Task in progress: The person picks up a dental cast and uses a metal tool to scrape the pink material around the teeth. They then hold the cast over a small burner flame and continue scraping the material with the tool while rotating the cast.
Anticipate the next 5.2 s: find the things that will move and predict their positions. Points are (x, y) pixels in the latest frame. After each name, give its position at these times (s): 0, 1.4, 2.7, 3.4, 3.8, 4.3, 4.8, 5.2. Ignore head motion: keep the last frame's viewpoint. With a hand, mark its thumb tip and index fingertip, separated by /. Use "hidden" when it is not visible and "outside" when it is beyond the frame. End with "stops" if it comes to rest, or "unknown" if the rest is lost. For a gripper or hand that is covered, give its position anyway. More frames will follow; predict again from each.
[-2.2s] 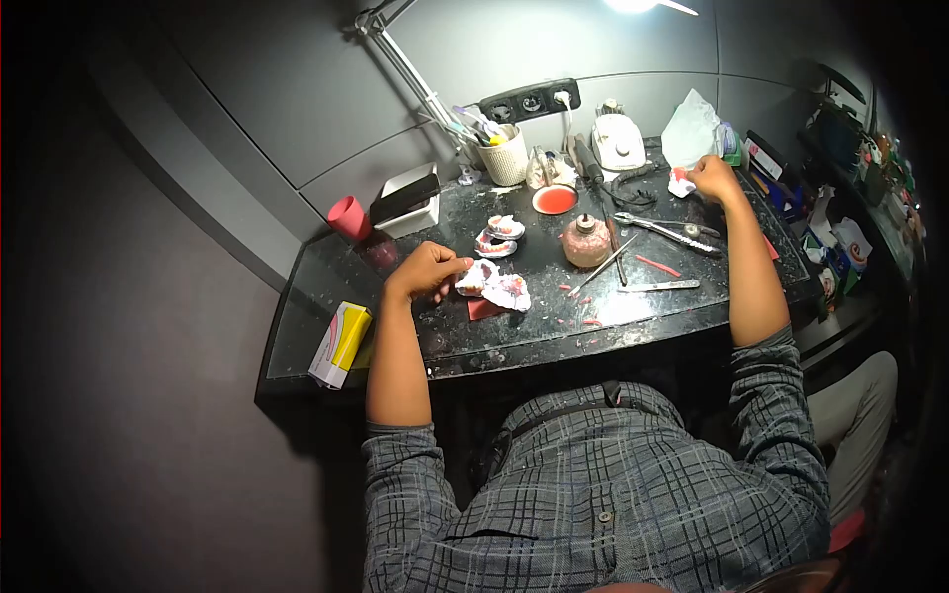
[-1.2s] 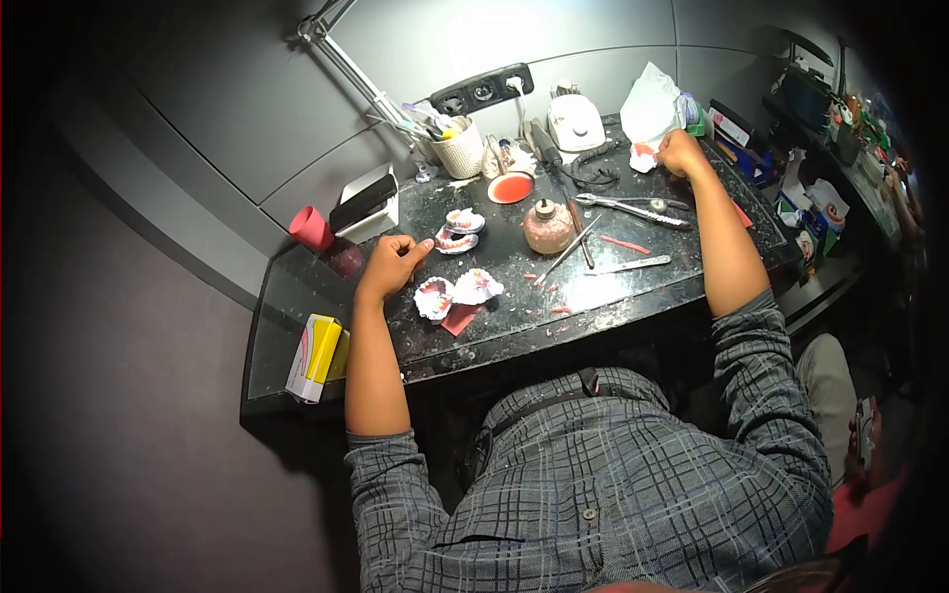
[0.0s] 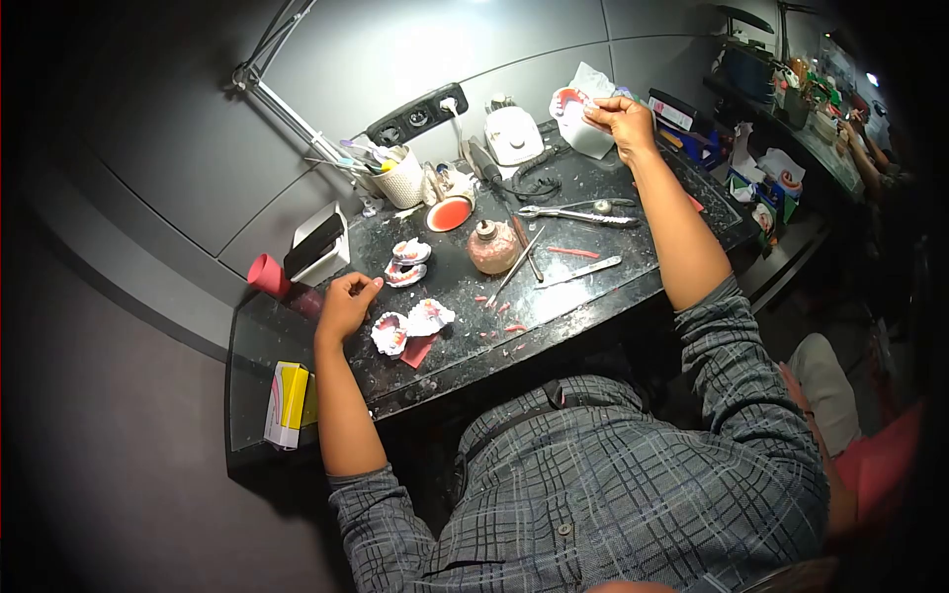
white dental cast with pink wax and teeth: (571, 107) (556, 114) (546, 136) (545, 133) (545, 131) (545, 130) (544, 133) (509, 327)
left hand: (381, 276)/(376, 291) (382, 281)/(371, 292) (383, 284)/(370, 291) (384, 283)/(370, 291) (385, 284)/(370, 291) (384, 284)/(371, 290) (365, 269)/(356, 279) (459, 339)/(504, 288)
right hand: (587, 104)/(590, 99) (580, 113)/(578, 105) (564, 134)/(565, 121) (564, 134)/(566, 122) (565, 134)/(566, 122) (564, 130)/(566, 118) (568, 133)/(568, 121) (535, 304)/(521, 281)

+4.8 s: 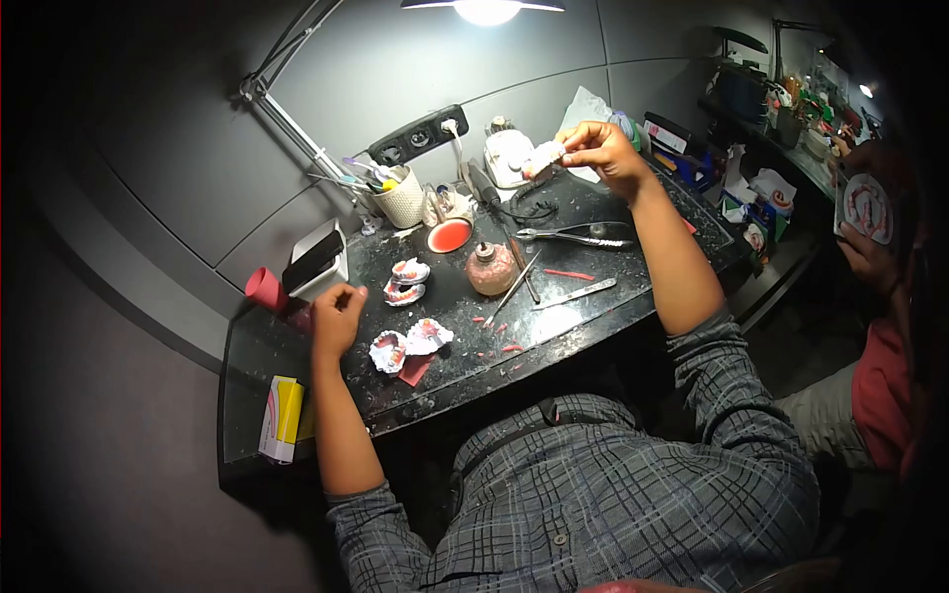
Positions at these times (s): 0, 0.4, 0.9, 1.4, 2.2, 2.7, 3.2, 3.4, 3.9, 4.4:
white dental cast with pink wax and teeth: (544, 159) (510, 347) (483, 343) (467, 348) (462, 349) (463, 356) stops
flat metal wax knife: (575, 294) (568, 297) (560, 302) (560, 273) (620, 278) (586, 349) (570, 378) (562, 386) (560, 392) (563, 398)
left hand: (365, 287)/(357, 297) (463, 358)/(504, 310) (499, 360)/(491, 337) (489, 359)/(471, 342) (485, 356)/(464, 340) (493, 362)/(458, 343) (499, 362)/(460, 348) (505, 366)/(454, 348) stops
right hand: (567, 159)/(568, 147) (536, 325)/(523, 303) (568, 292)/(564, 275) (564, 274)/(562, 266) (608, 262)/(586, 265) (532, 342)/(532, 319) (515, 358)/(515, 337) (508, 360)/(509, 337) stops

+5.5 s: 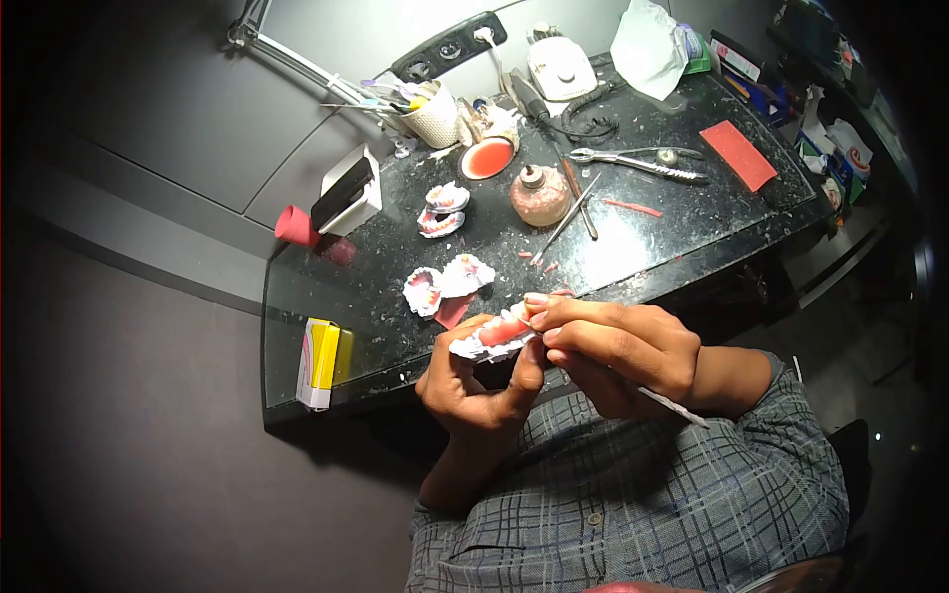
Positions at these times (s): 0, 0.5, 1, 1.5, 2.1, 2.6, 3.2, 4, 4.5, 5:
white dental cast with pink wax and teeth: (497, 334) (497, 336) (496, 336) (504, 346) (502, 352) (499, 350) (501, 349) (504, 360) stops
flat metal wax knife: (620, 377) (624, 371) (625, 363) (627, 350) (629, 372) (625, 383) (624, 381) (626, 369) stops
left hand: (537, 339)/(493, 320) (532, 343)/(495, 319) (528, 345)/(501, 322) (505, 358)/(524, 337) (512, 372)/(511, 346) (516, 366)/(507, 344) (510, 366)/(510, 344) (475, 365)/(518, 339) (478, 367)/(514, 343) (482, 363)/(511, 347)
right hand: (553, 351)/(558, 325) (558, 350)/(560, 321) (563, 342)/(562, 327) (569, 343)/(564, 325) (559, 370)/(558, 342) (551, 366)/(554, 341) (550, 366)/(552, 341) (553, 377)/(553, 361) stops

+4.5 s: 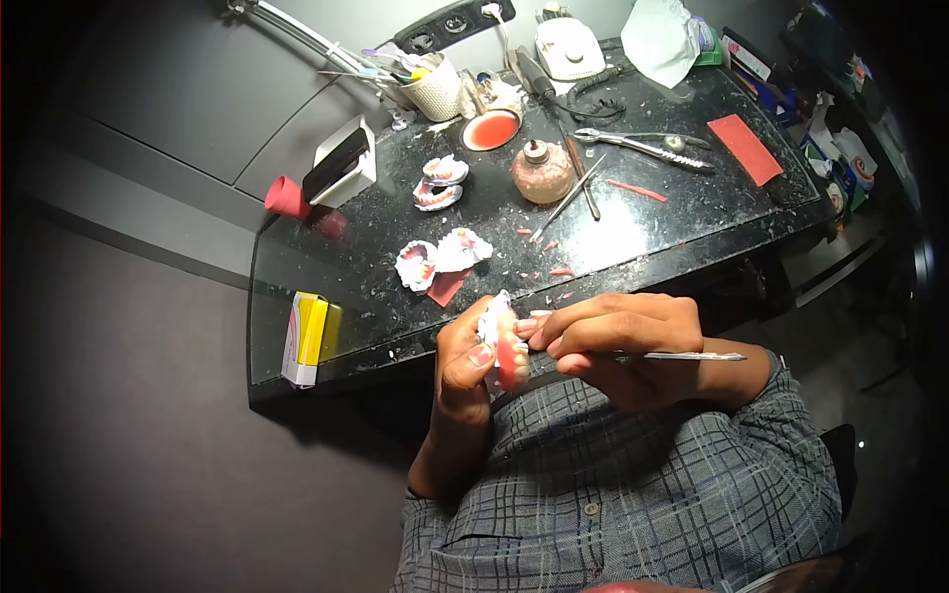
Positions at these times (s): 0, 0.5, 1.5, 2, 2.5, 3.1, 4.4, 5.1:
white dental cast with pink wax and teeth: (504, 342) (504, 344) (501, 345) (503, 346) (503, 345) (503, 343) (500, 317) (494, 319)
flat metal wax knife: (635, 354) (634, 353) (631, 354) (635, 339) (631, 333) (629, 321) (638, 337) (617, 374)
left hand: (479, 346)/(515, 323) (484, 343)/(512, 328) (481, 345)/(511, 324) (482, 340)/(514, 321) (478, 344)/(514, 326) (485, 336)/(510, 327) (514, 330)/(504, 304) (514, 332)/(494, 317)
right hand: (560, 362)/(558, 344) (559, 364)/(558, 346) (554, 366)/(550, 344) (559, 363)/(554, 345) (558, 360)/(553, 338) (558, 350)/(552, 331) (564, 324)/(559, 297) (558, 338)/(551, 318)

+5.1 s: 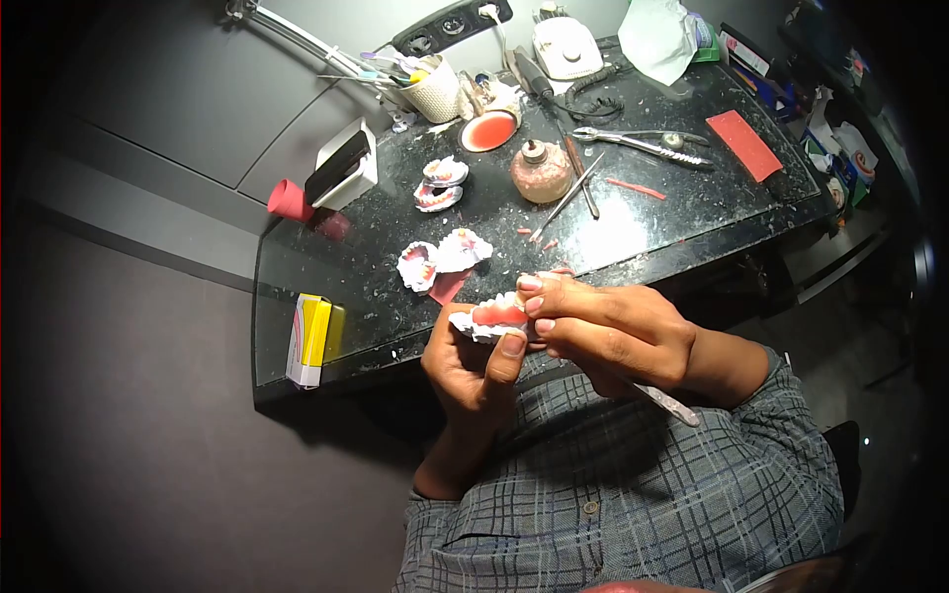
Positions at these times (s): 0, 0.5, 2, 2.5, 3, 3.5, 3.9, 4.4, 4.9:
white dental cast with pink wax and teeth: (494, 319) (492, 317) (493, 322) (502, 324) (504, 351) (504, 351) (505, 342) (489, 331) (492, 334)
flat metal wax knife: (615, 372) (614, 368) (611, 365) (657, 303) (613, 289) (612, 291) (617, 266) (620, 340) (623, 343)
left hand: (514, 331)/(494, 317) (518, 328)/(491, 313) (524, 328)/(491, 310) (504, 333)/(493, 312) (464, 347)/(514, 325) (471, 340)/(511, 323) (477, 340)/(509, 311) (519, 351)/(485, 303) (529, 355)/(492, 305)
right hand: (557, 337)/(549, 317) (555, 330)/(550, 307) (546, 333)/(545, 308) (588, 295)/(583, 275) (561, 322)/(548, 316) (561, 322)/(548, 319) (572, 294)/(558, 294) (558, 330)/(551, 306) (555, 334)/(549, 311)

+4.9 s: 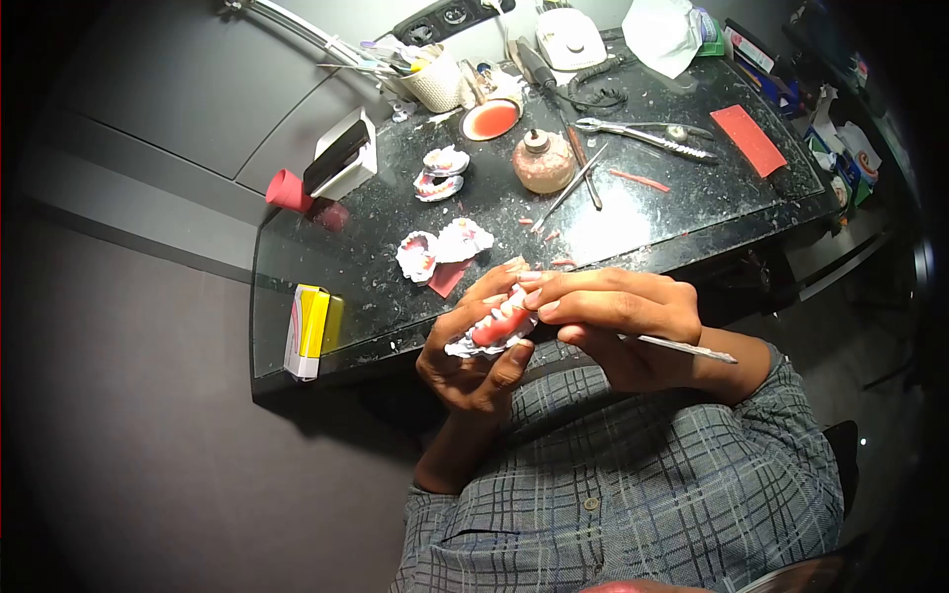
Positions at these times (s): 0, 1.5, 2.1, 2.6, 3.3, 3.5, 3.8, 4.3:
white dental cast with pink wax and teeth: (494, 326) (492, 316) (481, 301) (479, 295) (464, 280) (463, 280) (481, 295) (465, 279)
flat metal wax knife: (629, 337) (656, 308) (715, 171) (653, 137) (642, 141) (648, 142) (635, 171) (626, 169)
left hand: (531, 348)/(494, 296) (498, 360)/(494, 280) (433, 324)/(489, 274) (416, 297)/(478, 272) (418, 276)/(460, 248) (413, 273)/(452, 247) (447, 269)/(473, 258) (438, 276)/(451, 249)
right hand: (559, 326)/(553, 302) (591, 319)/(584, 283) (664, 134)/(661, 120) (622, 131)/(622, 120) (619, 136)/(616, 127) (617, 134)/(615, 125) (594, 166)/(591, 155) (593, 164)/(588, 155)

